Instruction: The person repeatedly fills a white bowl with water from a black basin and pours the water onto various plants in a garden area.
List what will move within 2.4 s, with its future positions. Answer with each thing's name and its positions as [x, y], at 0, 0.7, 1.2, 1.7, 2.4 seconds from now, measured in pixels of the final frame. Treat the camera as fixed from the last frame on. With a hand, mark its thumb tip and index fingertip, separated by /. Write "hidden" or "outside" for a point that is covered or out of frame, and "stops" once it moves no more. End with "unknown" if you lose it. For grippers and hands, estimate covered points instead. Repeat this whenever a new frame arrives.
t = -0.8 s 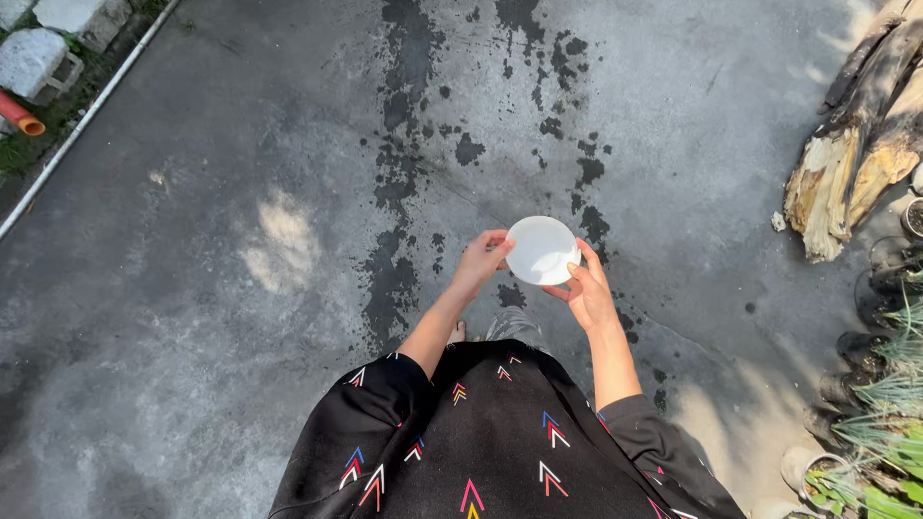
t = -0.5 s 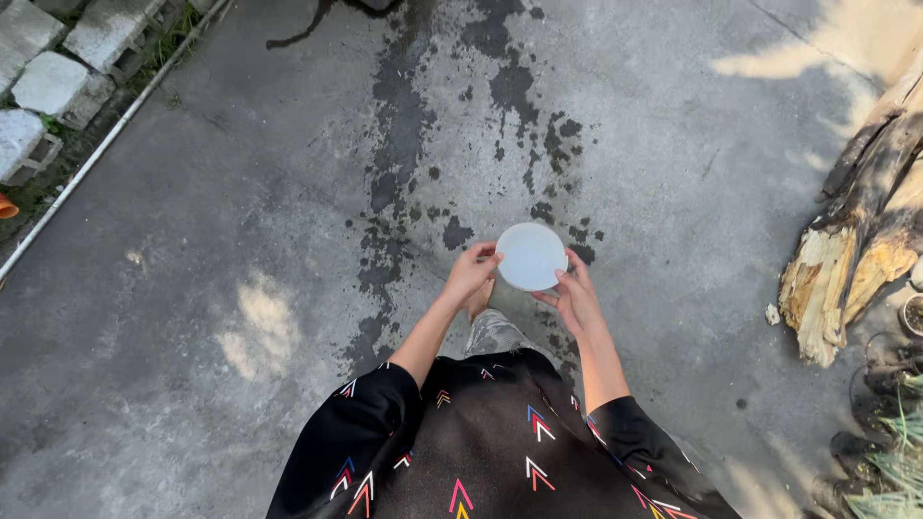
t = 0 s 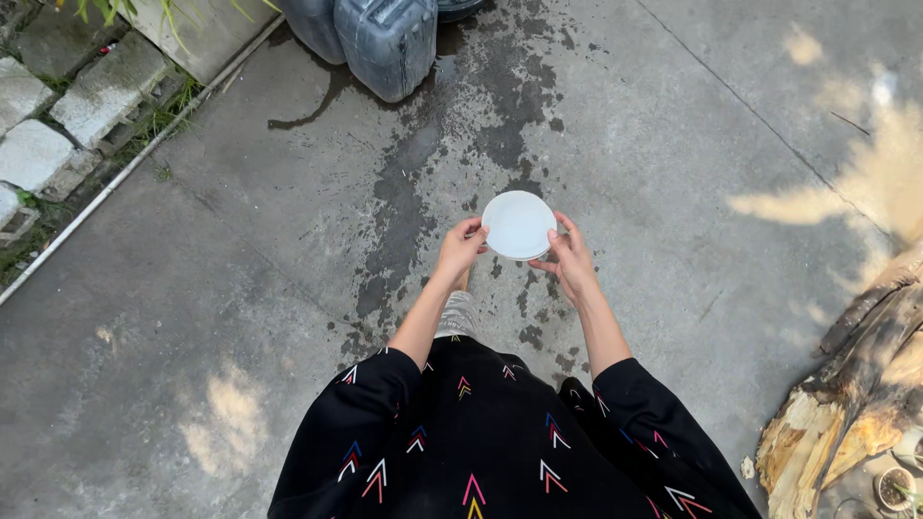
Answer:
white plastic bowl: [518, 225] outside outside outside outside
left hand: [484, 232]/[485, 226] outside outside outside outside
right hand: [549, 238]/[554, 221] outside outside outside outside

